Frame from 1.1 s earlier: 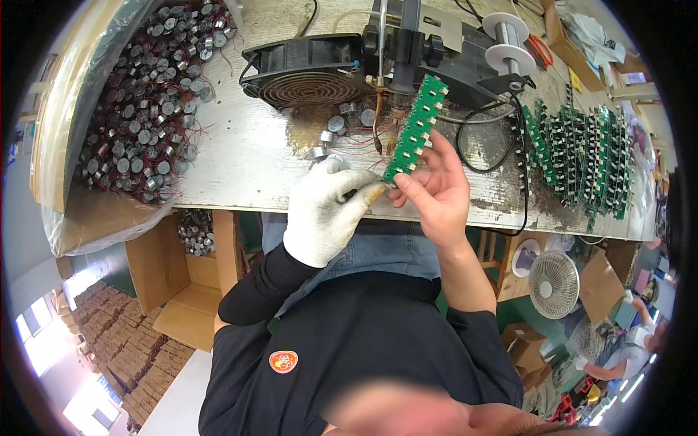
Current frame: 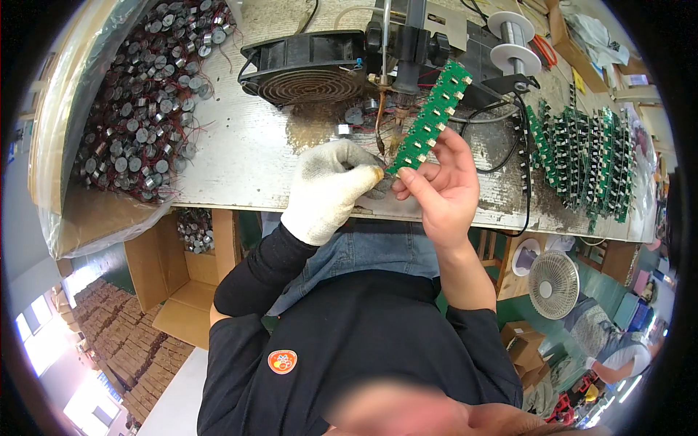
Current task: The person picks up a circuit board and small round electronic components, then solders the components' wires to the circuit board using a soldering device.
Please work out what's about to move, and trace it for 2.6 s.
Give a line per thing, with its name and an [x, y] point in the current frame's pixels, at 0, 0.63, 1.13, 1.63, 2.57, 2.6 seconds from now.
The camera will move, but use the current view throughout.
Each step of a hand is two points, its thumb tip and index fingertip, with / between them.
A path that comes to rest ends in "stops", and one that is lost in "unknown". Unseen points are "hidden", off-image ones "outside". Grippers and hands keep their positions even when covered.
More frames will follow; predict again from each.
long green circuit board: [430, 119] [427, 122] [429, 129] [430, 125] [437, 189] [434, 200]
left hand: [374, 172]/[375, 174] [372, 174]/[374, 175] [376, 171]/[373, 173] [374, 168]/[373, 169] [375, 219]/[372, 207] [381, 223]/[380, 216]
right hand: [409, 172]/[432, 127] [406, 175]/[429, 131] [404, 181]/[431, 136] [404, 178]/[433, 133] [409, 232]/[435, 195] [408, 242]/[435, 204]

